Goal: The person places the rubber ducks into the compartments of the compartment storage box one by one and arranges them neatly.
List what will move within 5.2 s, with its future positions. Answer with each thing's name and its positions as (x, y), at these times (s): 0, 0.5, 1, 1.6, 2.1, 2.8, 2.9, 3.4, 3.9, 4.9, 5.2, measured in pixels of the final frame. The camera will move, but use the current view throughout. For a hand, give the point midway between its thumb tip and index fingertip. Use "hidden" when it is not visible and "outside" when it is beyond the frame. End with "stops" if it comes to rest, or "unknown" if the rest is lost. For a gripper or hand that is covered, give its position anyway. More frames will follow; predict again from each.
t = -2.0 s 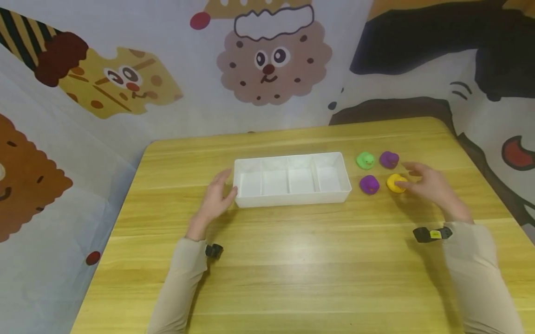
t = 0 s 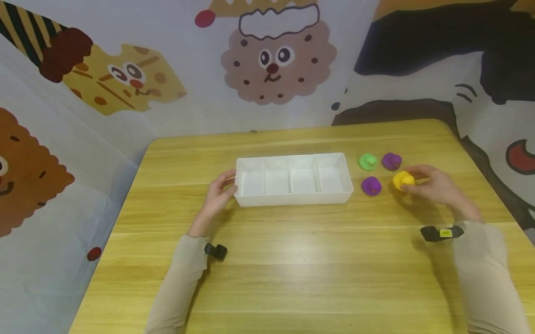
yellow rubber duck: (404, 181) (406, 174) (408, 164) (402, 154) (383, 146) (358, 140) (355, 139) (342, 139) (326, 140) (285, 149) (274, 154)
right hand: (406, 179) (410, 171) (413, 161) (405, 151) (386, 143) (361, 136) (357, 136) (344, 136) (327, 138) (286, 148) (272, 154)

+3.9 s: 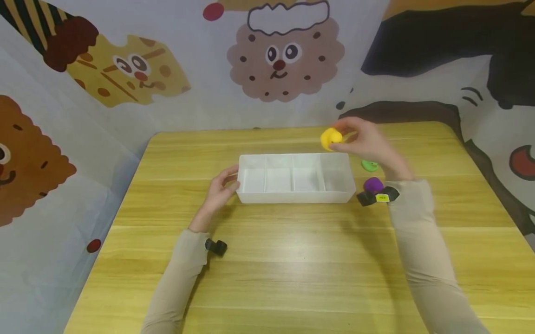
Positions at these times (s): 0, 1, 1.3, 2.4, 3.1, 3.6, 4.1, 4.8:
yellow rubber duck: (332, 139) (291, 147) (279, 151) (251, 171) (250, 179) stops
right hand: (333, 137) (291, 146) (276, 151) (248, 174) (249, 181) (250, 182) (249, 172) (263, 161)

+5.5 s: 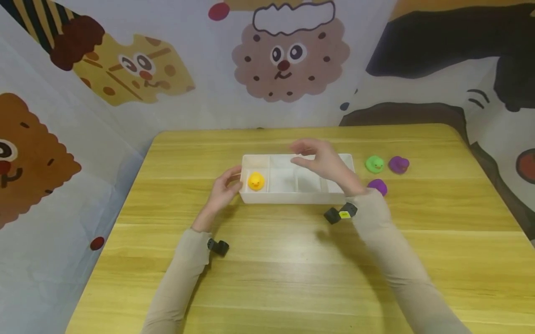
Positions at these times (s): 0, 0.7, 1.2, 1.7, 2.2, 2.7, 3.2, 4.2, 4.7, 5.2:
purple rubber duck: (378, 187) (378, 187) (378, 187) (378, 187) (378, 187) (377, 189) (377, 190) (388, 176) (396, 162) (397, 149)
right hand: (292, 154) (340, 149) (368, 155) (379, 167) (383, 176) (381, 182) (380, 185) (390, 171) (399, 157) (400, 145)

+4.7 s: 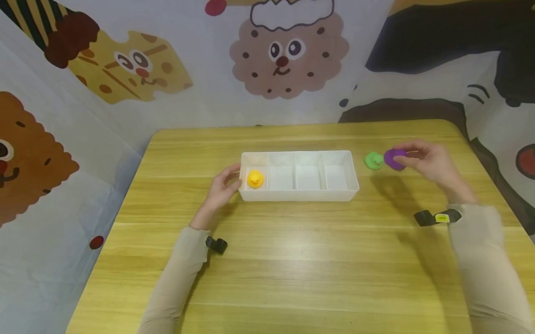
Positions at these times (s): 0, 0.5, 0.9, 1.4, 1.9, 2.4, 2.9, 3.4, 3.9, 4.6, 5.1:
purple rubber duck: (395, 159) (396, 146) (389, 137) (370, 131) (352, 131) (335, 133) (317, 136) (302, 142) (289, 152) (282, 166) (281, 173)
right hand: (399, 154) (399, 142) (392, 131) (372, 125) (353, 125) (335, 128) (317, 131) (301, 137) (287, 148) (279, 163) (278, 171)

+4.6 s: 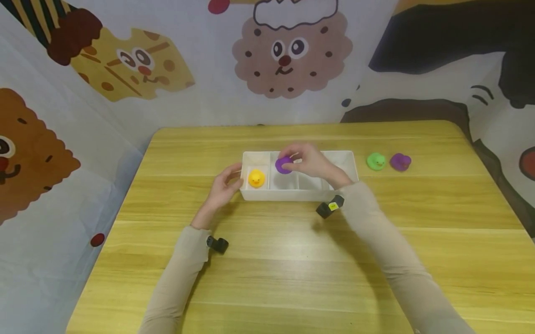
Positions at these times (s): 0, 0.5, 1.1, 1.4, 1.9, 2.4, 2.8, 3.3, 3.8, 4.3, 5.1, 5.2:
purple rubber duck: (284, 165) (283, 173) (283, 175) stops
right hand: (281, 163) (280, 170) (278, 176) (277, 177) (280, 180) (280, 179) (279, 179) (284, 164) (304, 156) (333, 149) (383, 146) (389, 146)

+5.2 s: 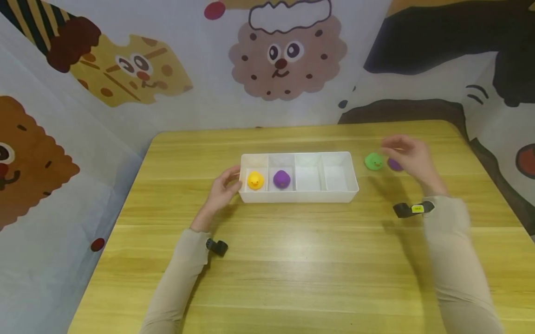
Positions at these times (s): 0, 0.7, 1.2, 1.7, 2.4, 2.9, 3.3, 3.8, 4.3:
purple rubber duck: (395, 164) (395, 164) (398, 161) (397, 161) (399, 159) (399, 157) (397, 153) (387, 150) (375, 147)
right hand: (385, 146) (404, 148) (401, 155) (402, 157) (405, 155) (405, 152) (402, 148) (394, 145) (381, 142)

